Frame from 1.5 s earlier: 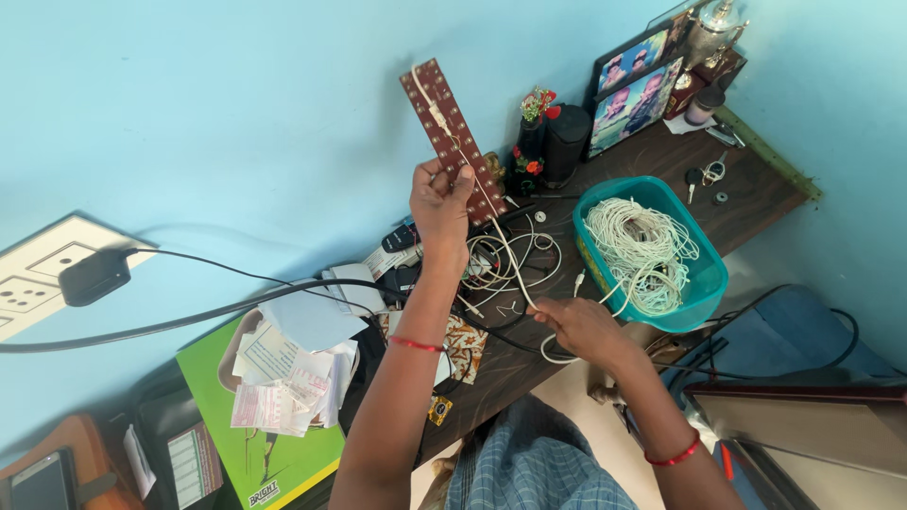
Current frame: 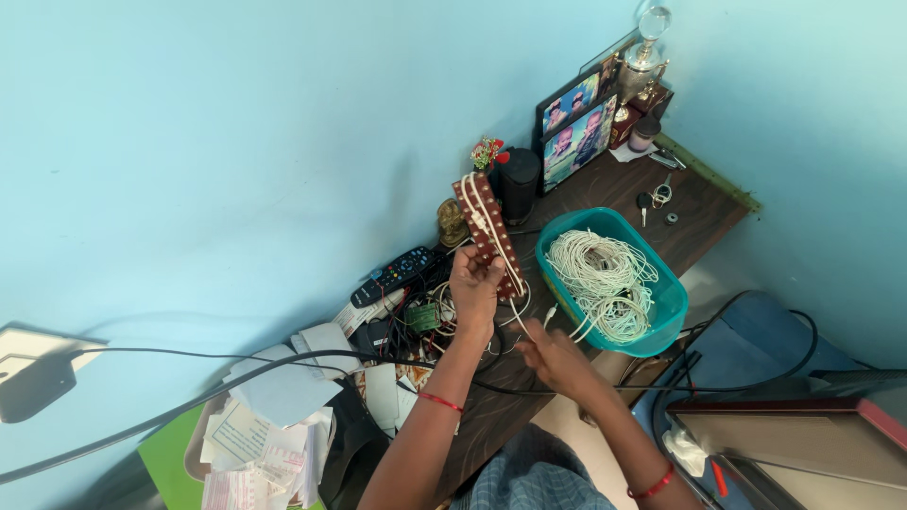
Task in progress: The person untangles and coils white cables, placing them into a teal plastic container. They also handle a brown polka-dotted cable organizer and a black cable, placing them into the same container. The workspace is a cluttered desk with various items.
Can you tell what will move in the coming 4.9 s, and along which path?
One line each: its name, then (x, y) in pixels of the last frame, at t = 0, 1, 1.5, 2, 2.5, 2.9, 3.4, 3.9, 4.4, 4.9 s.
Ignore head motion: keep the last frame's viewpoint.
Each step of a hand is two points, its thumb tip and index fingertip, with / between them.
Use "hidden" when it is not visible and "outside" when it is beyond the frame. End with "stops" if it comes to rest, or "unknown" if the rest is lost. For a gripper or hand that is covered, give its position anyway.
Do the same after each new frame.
long brown dotted board with white cable: (489, 237) (544, 269) (469, 224) (569, 290) (635, 261) (647, 247) (626, 246) (621, 261) stops
left hand: (504, 258)/(493, 253) (536, 298)/(534, 286) (481, 246)/(472, 239) (554, 306)/(562, 294) (616, 222)/(621, 189) (614, 305)/(629, 265) (618, 304)/(610, 290) (614, 297)/(599, 264) (589, 294)/(583, 266) (445, 274)/(441, 243)
right hand: (524, 349)/(516, 331) (580, 262)/(559, 245) (537, 348)/(526, 334) (594, 274)/(596, 265) (678, 272)/(681, 264) (691, 272)/(694, 266) (657, 282)/(656, 261) (642, 296)/(643, 289) (645, 299)/(645, 284) (494, 298)/(477, 282)

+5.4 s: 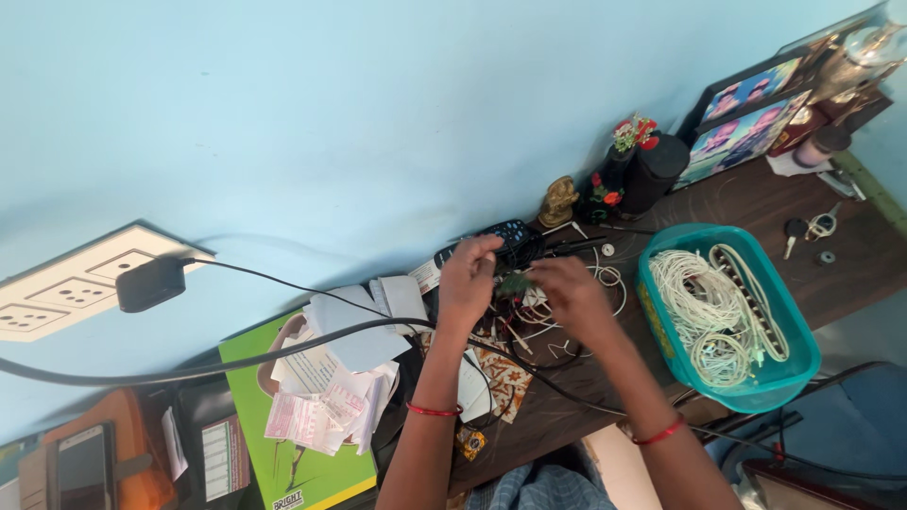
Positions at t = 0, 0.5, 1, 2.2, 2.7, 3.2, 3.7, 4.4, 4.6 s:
small brown dotted circuit board: (513, 286) (756, 256) (746, 278) (728, 271) stops
coiled beige USB cable: (534, 303) (534, 303) (534, 303) (534, 303) (534, 303) (569, 274) (656, 270) (711, 357) (657, 373)
left hand: (492, 252)/(499, 240) (651, 277)/(654, 258) (715, 347)/(710, 312) (633, 349)/(624, 307) (551, 358)/(537, 328) (536, 306)/(539, 290) (586, 243)/(603, 256) (671, 246)/(687, 233) (733, 302)/(756, 292)
right hand: (551, 289)/(531, 274) (799, 273)/(801, 259) (764, 300)/(781, 286) (709, 324)/(714, 309) (569, 319)/(563, 300) (590, 261)/(595, 258) (697, 280)/(690, 280) (748, 368)/(745, 345) (684, 369)/(676, 346)

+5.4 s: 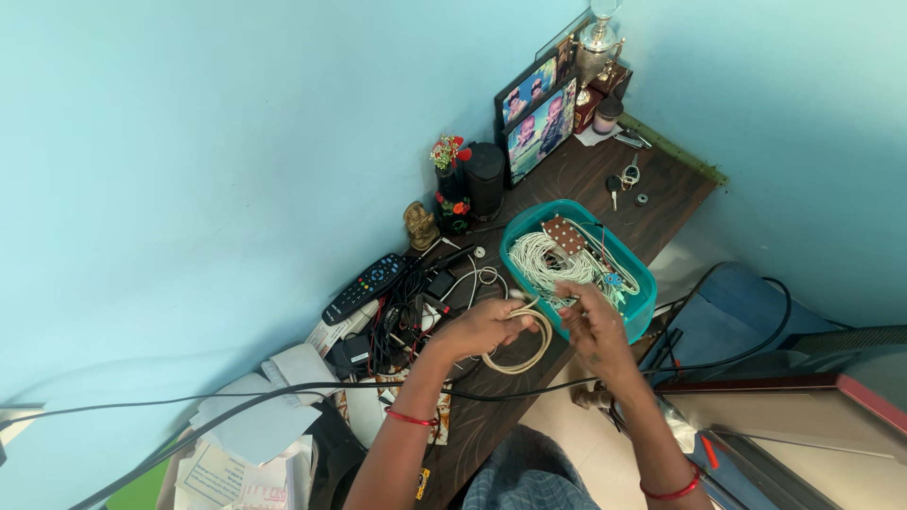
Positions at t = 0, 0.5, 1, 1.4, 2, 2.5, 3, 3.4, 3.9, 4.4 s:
coiled beige USB cable: (516, 340) (508, 329) (522, 334) (559, 321) (602, 302) (601, 298) (569, 306) stops
black neckband earphones: (463, 344) (463, 344) (463, 344) (463, 344) (463, 344) (463, 344) (463, 344) (460, 336) (451, 262) (469, 251)
left hand: (533, 320)/(536, 330) (518, 307)/(508, 311) (521, 309)/(508, 310) (550, 299)/(546, 310) (586, 292)/(584, 280) (583, 302)/(587, 290) (544, 305)/(555, 282) (370, 346)/(370, 334) (350, 333)/(346, 316) (438, 306)/(426, 284)
right hand: (558, 312)/(552, 290) (542, 320)/(530, 313) (525, 357)/(537, 309) (566, 334)/(573, 318) (630, 290)/(638, 266) (607, 318)/(604, 315) (600, 302)/(596, 300) (452, 310)/(455, 298) (458, 258)/(464, 246) (474, 236)/(481, 220)

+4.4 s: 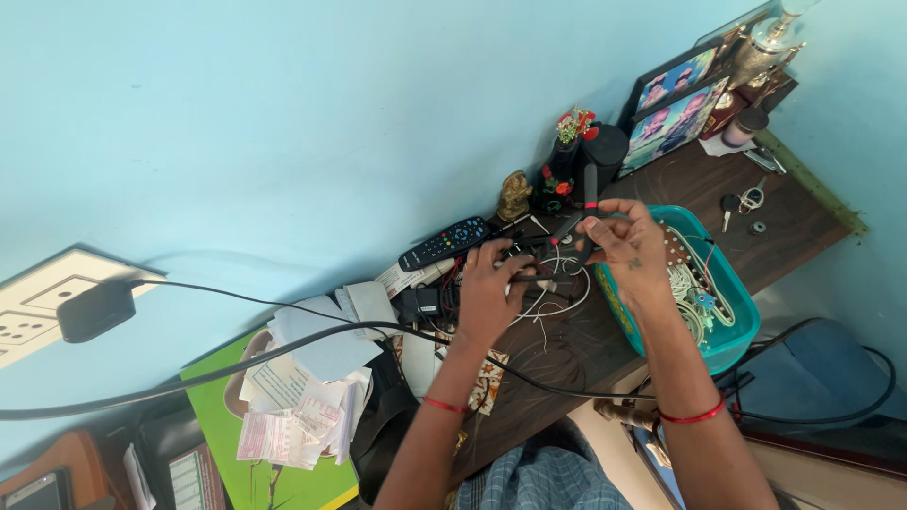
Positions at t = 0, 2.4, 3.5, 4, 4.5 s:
black neckband earphones: (581, 234) outside (640, 99) (581, 189) (642, 103)
left hand: (535, 280)/(530, 255) outside (525, 250)/(518, 256) (529, 238)/(519, 205) (535, 281)/(540, 249)
right hand: (592, 221)/(601, 206) outside (661, 78)/(669, 69) (588, 185)/(597, 170) (680, 64)/(693, 48)

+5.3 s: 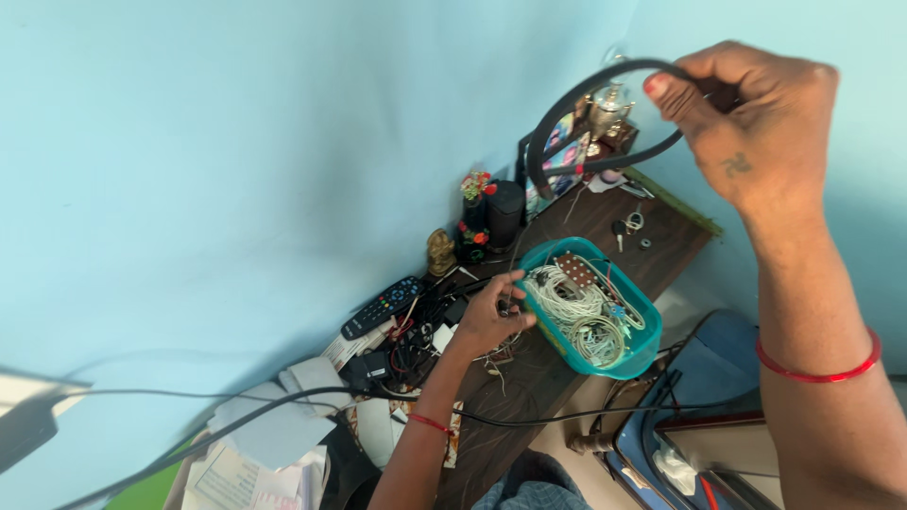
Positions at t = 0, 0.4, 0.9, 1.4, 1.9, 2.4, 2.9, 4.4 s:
black neckband earphones: (616, 120) (683, 129) (623, 288) (591, 329) (599, 332) (560, 312) (581, 327) (581, 327)
black power adapter with cord: (368, 368) (368, 368) (368, 368) (368, 368) (368, 368) (368, 368) hidden (350, 316)
left hand: (532, 316)/(519, 276) (585, 297)/(564, 251) (551, 268)/(565, 274) (580, 288)/(575, 286) (584, 302)/(579, 291) (521, 299)/(524, 284) (337, 359)/(338, 354) (291, 329)/(285, 306)
right hand: (651, 77)/(667, 73) (753, 102)/(757, 111) (677, 307)/(676, 290) (614, 342)/(629, 349) (612, 344)/(620, 340) (558, 308)/(550, 287) (416, 318)/(400, 312) (362, 344)/(352, 293)

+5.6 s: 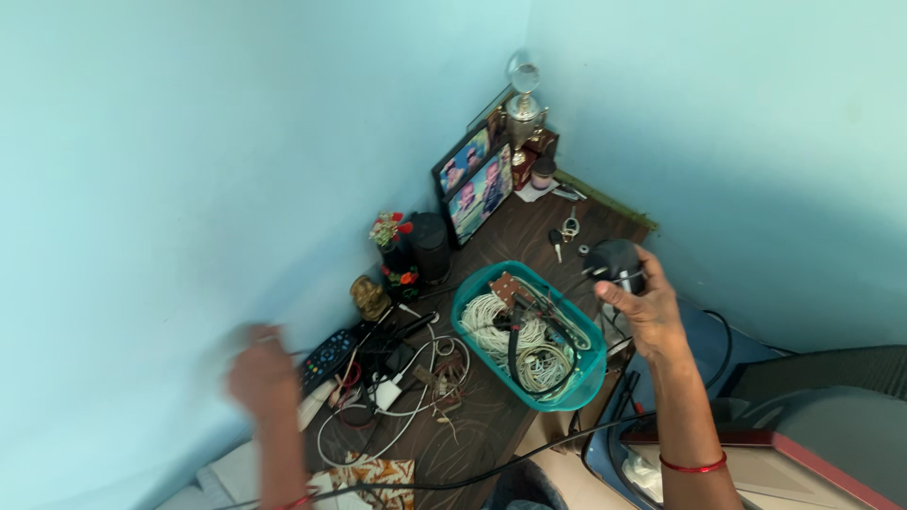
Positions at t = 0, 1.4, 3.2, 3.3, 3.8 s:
black power adapter with cord: (615, 265) (594, 386) hidden hidden outside
left hand: (283, 339)/(284, 336) (581, 422)/(577, 351) (511, 438)/(518, 425) (503, 457)/(513, 436) (589, 478)/(585, 480)
right hand: (591, 287)/(614, 245) (659, 465)/(637, 382) unknown

